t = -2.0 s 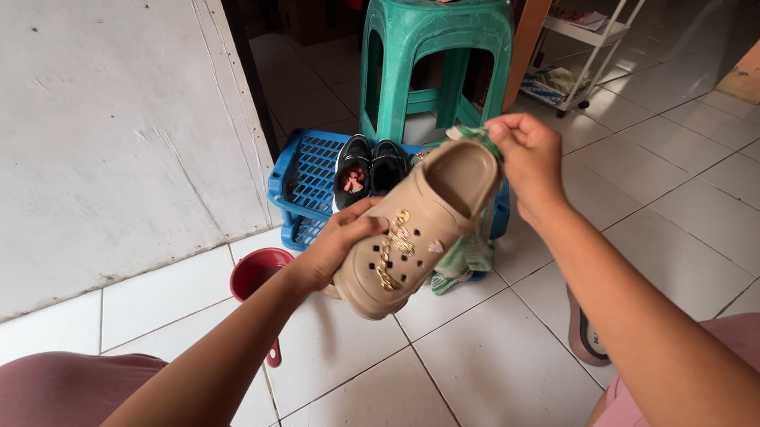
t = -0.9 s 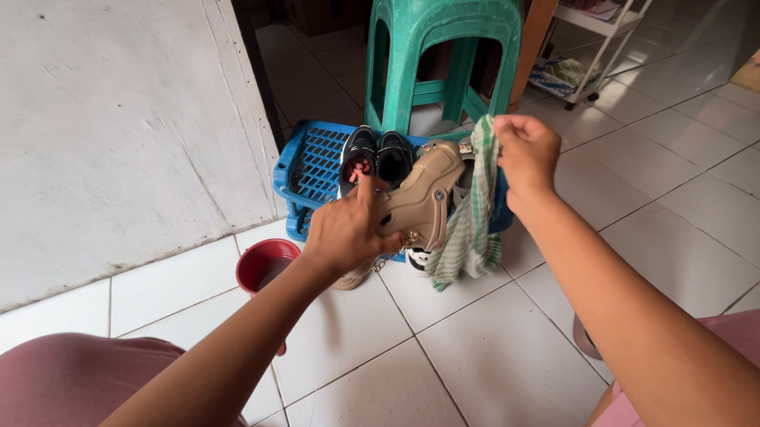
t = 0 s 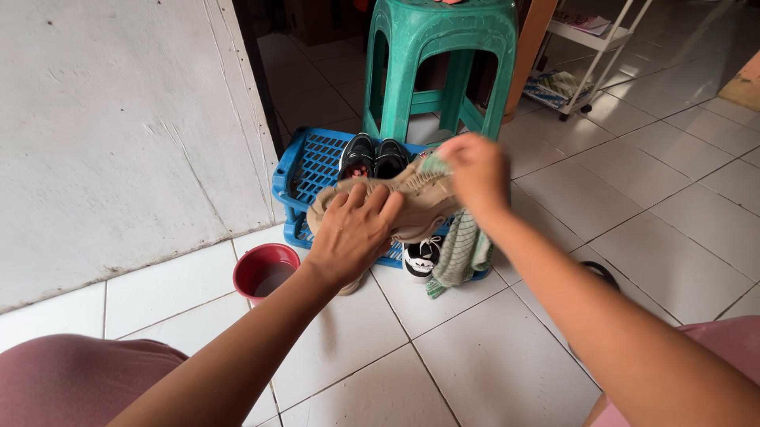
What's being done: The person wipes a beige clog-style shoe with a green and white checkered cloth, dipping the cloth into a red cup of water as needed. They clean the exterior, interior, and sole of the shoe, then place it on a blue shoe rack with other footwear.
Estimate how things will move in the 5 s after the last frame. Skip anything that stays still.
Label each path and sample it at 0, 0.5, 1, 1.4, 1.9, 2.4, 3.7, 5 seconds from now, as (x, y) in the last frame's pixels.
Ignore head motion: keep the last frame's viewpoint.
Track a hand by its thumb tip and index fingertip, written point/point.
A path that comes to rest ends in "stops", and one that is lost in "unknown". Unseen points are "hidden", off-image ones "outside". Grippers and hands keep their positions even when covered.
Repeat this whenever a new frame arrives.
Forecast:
beige clog with gold charms: (392, 208) (386, 231) (377, 252) (401, 249) (436, 272) (396, 266) (377, 261) (376, 257)
beige clog with strap: (350, 285) (350, 285) (350, 285) (350, 285) (350, 285) (351, 234) (342, 236) (334, 236)
green and white checkered cloth: (461, 237) (449, 258) (467, 283) (474, 289) (485, 324) (431, 310) (419, 310) (411, 299)
left hand: (386, 239)/(391, 202) (374, 255)/(375, 203) (360, 231)/(356, 219) (333, 199)/(369, 236) (364, 271)/(349, 274) (351, 267)/(352, 238) (347, 246)/(336, 227) (365, 269)/(341, 271)
right hand: (449, 151)/(445, 151) (436, 198)/(431, 199) (436, 289)/(422, 209) (466, 284)/(460, 253) (443, 287)/(462, 279) (385, 284)/(400, 286) (356, 268)/(366, 270) (383, 228)/(380, 246)

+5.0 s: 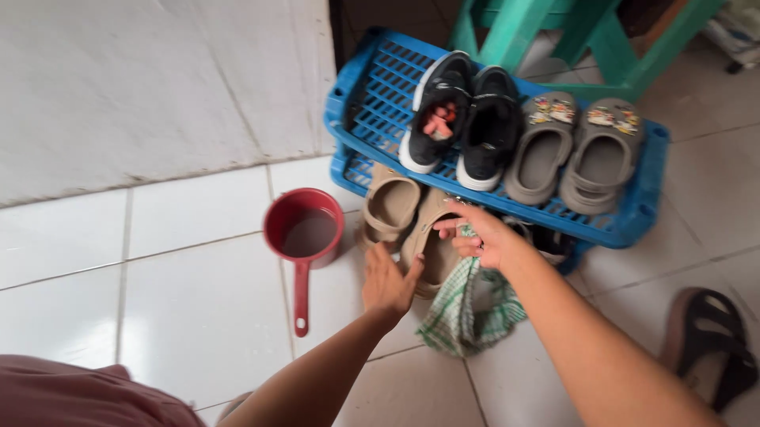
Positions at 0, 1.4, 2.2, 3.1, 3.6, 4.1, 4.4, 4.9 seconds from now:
beige clog with gold charms: (435, 243) (445, 216) (439, 225) stops
beige clog with strap: (389, 210) (389, 210) (396, 197) (396, 231) stops
green and white checkered cloth: (469, 308) (481, 292) (483, 292) (484, 279) (454, 230) (592, 253) (637, 254) (599, 311)
left hand: (419, 260)/(388, 251) (422, 207)/(410, 203) (413, 199)/(368, 194) (444, 253)/(456, 233) (471, 211)/(469, 185) (449, 163)/(443, 129) (587, 246)/(541, 195) (577, 129)/(558, 150)
right hand: (453, 208)/(442, 229) (520, 195)/(507, 201) (523, 193)/(509, 196) (487, 173)/(458, 191) (488, 205)/(465, 170) outside/(733, 102) outside (650, 218)/(624, 147)

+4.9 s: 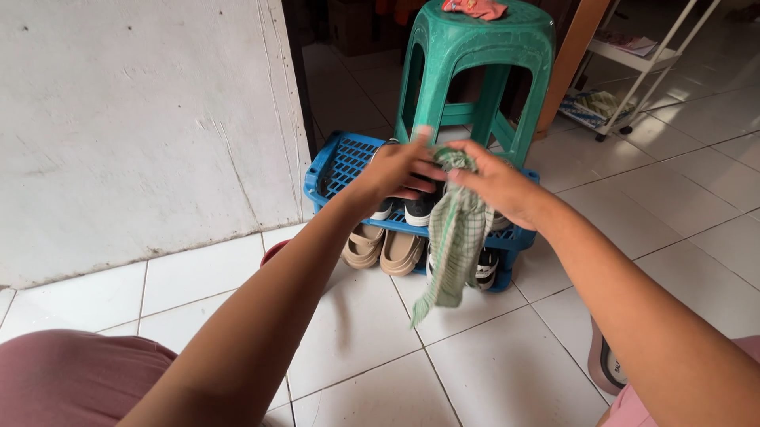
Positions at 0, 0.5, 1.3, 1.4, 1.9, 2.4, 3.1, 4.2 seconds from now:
green and white checkered cloth: (454, 231) (459, 215) (434, 199) (428, 202) (423, 242) (439, 237) (439, 238) (429, 229)
red cup with long handle: (275, 253) (294, 266) (364, 208) (376, 197) (392, 182) (397, 182) (398, 174) (390, 185)
left hand: (422, 146)/(430, 163) (310, 286)/(302, 294) (344, 208)/(343, 240) (354, 193)/(357, 230) (363, 177)/(366, 223) (375, 180)/(379, 224) (376, 178)/(383, 219) (370, 190)/(376, 232)
right hand: (451, 174)/(444, 151) (492, 179)/(481, 136) (431, 150)/(421, 125) (413, 158)/(410, 128) (408, 206)/(396, 206) (405, 207)/(410, 207) (412, 203)/(402, 198) (398, 207)/(387, 196)

